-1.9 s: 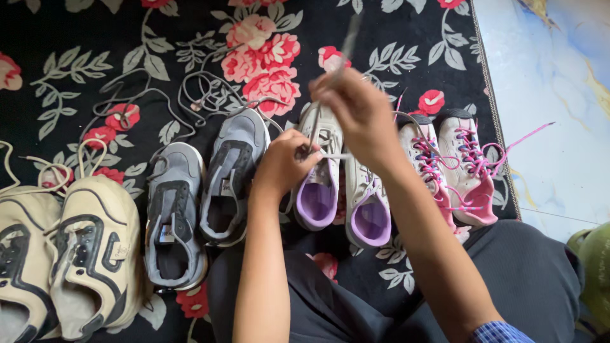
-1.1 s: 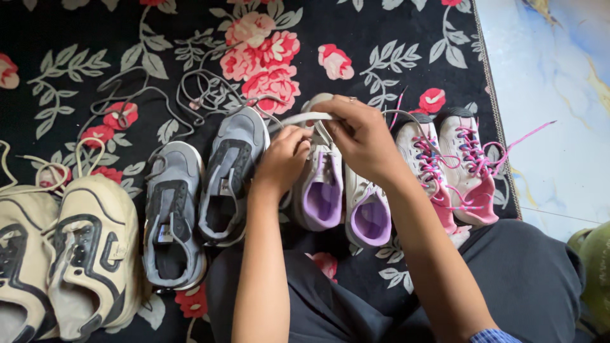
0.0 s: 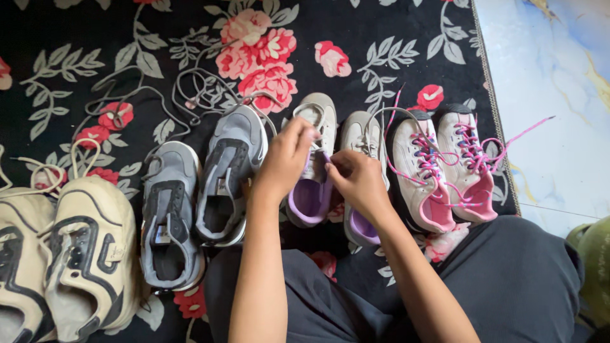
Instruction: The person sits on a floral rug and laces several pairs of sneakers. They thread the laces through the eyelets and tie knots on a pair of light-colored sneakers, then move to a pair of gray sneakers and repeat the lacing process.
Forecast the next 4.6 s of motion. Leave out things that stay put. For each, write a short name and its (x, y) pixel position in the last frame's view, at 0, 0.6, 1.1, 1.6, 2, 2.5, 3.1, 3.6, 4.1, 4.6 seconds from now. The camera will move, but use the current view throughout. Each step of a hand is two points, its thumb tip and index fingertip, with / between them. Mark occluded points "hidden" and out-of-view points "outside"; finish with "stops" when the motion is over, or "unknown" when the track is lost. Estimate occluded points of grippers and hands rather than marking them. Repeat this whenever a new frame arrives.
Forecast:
light gray sneaker with purple lining: (313, 166) (327, 163) (330, 165) (327, 161) (328, 158) (328, 162) (328, 160) (336, 160) (326, 139) (324, 155)
flat off-white shoelace: (311, 129) (317, 139) (315, 134) (309, 126) (306, 125) (307, 127) (320, 132) (318, 129) (312, 131) (347, 155)
left hand: (311, 130)/(313, 134) (332, 153)/(328, 150) (331, 152)/(326, 150) (327, 155)/(324, 153) (316, 154)/(317, 150) (329, 156)/(324, 150) (332, 152)/(326, 150) (342, 156)/(335, 156) (345, 155)/(338, 155) (323, 181)/(306, 108)
right hand: (328, 166)/(332, 161) (352, 153)/(362, 142) (351, 153)/(362, 144) (345, 158)/(340, 151) (336, 163)/(336, 155) (340, 155)/(338, 153) (352, 155)/(350, 152) (352, 155)/(347, 152) (351, 155)/(346, 154) (393, 141)/(391, 139)

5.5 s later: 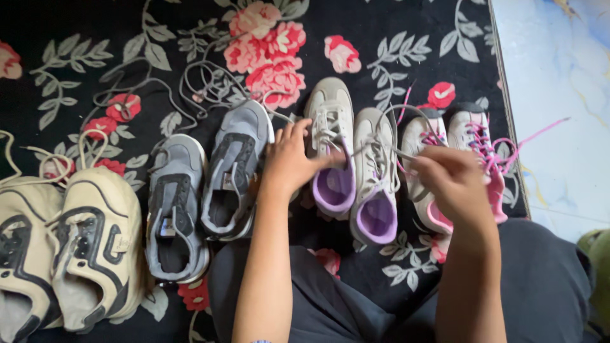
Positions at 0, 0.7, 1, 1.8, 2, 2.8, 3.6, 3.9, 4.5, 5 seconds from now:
light gray sneaker with purple lining: (332, 148) (316, 169) (319, 174) (319, 174) (319, 174) (325, 171) stops
flat off-white shoelace: (364, 147) (304, 142) (309, 125) (342, 78) (325, 82) (319, 125) (313, 125) (313, 124) (308, 119) (311, 118)
left hand: (337, 162)/(308, 128) (290, 116)/(301, 123) (278, 113)/(315, 110) (296, 114)/(289, 105) (288, 110)/(267, 93) (316, 144)/(317, 142) stops
right hand: (417, 167)/(412, 176) (331, 183)/(329, 146) (302, 161)/(316, 108) outside (448, 34)/(441, 25) (365, 130)/(346, 99) (339, 128)/(344, 122) (334, 134)/(337, 133) (330, 137)/(325, 130) (330, 133)/(331, 127)

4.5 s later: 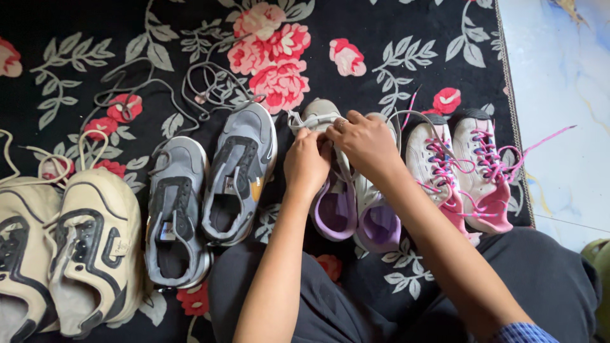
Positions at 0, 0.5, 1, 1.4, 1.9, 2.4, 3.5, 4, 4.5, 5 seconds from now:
left hand: (329, 140)/(327, 137) (330, 142)/(329, 141) (326, 143)/(327, 139) (324, 145)/(311, 138) (328, 147)/(325, 139) (329, 141)/(328, 142) (326, 141)/(324, 142) (324, 146)/(321, 146) (322, 145)/(325, 141) (331, 133)/(321, 135)
right hand: (342, 139)/(338, 132) (342, 134)/(343, 129) (343, 139)/(339, 136) (335, 142)/(343, 142) (335, 142)/(341, 131) (336, 141)/(346, 119) (344, 139)/(341, 132) (343, 138)/(336, 132) (331, 144)/(338, 142) (338, 140)/(341, 135)

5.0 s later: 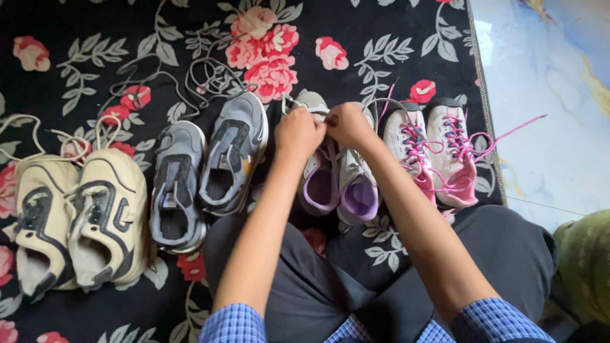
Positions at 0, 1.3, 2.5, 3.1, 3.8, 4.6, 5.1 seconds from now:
flat off-white shoelace: (315, 110) (304, 117) (303, 117) (303, 119) (303, 116) (313, 110) (305, 117)
left hand: (315, 121)/(307, 124) (307, 132)/(306, 131) (305, 133)/(302, 131) (307, 134)/(309, 130) (318, 158)/(307, 130) (307, 125)/(305, 123) (312, 135)/(308, 134)
right hand: (323, 129)/(326, 124) (319, 127)/(319, 124) (317, 128)/(318, 125) (312, 134)/(318, 132) (310, 135)/(323, 129) (317, 128)/(320, 123) (320, 125)/(321, 124)

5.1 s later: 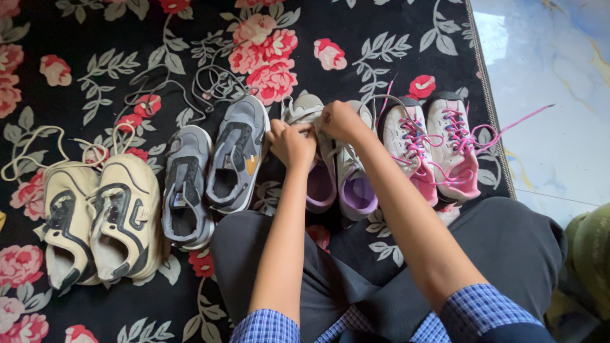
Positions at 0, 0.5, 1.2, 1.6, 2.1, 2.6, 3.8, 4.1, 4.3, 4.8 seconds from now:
flat off-white shoelace: (307, 113) (308, 109) (307, 110) (303, 125) (308, 125) (310, 125) (305, 109) (314, 116) (316, 127) (305, 117)
left hand: (313, 131)/(309, 130) (313, 133)/(312, 125) (304, 137)/(294, 137) (299, 137)/(295, 135) (301, 140)/(297, 138) (303, 143)/(298, 138) (309, 115)/(309, 104) (308, 117)/(306, 124) (313, 129)/(310, 126) (314, 131)/(309, 126)
right hand: (322, 121)/(323, 120) (320, 124)/(323, 120) (316, 134)/(313, 129) (310, 136)/(311, 132) (313, 141)/(314, 136) (317, 142)/(318, 137) (310, 120)/(310, 115) (318, 124)/(322, 118) (319, 134)/(330, 131) (324, 133)/(327, 131)

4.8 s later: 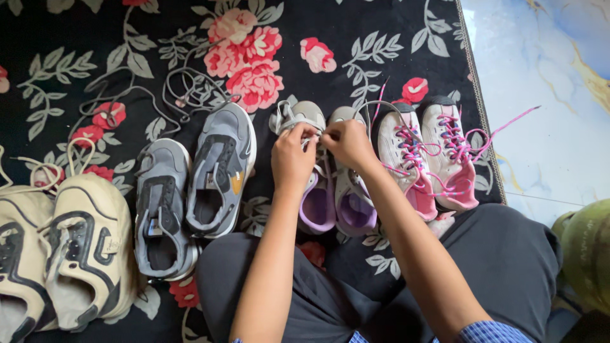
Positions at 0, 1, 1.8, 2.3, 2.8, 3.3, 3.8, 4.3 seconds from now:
light gray sneaker with purple lining: (317, 170) (317, 169) (323, 169) (321, 169) (326, 171) (329, 170) (333, 173) (324, 170)
flat off-white shoelace: (305, 123) (314, 130) (316, 130) (314, 131) (311, 121) (319, 128) stops

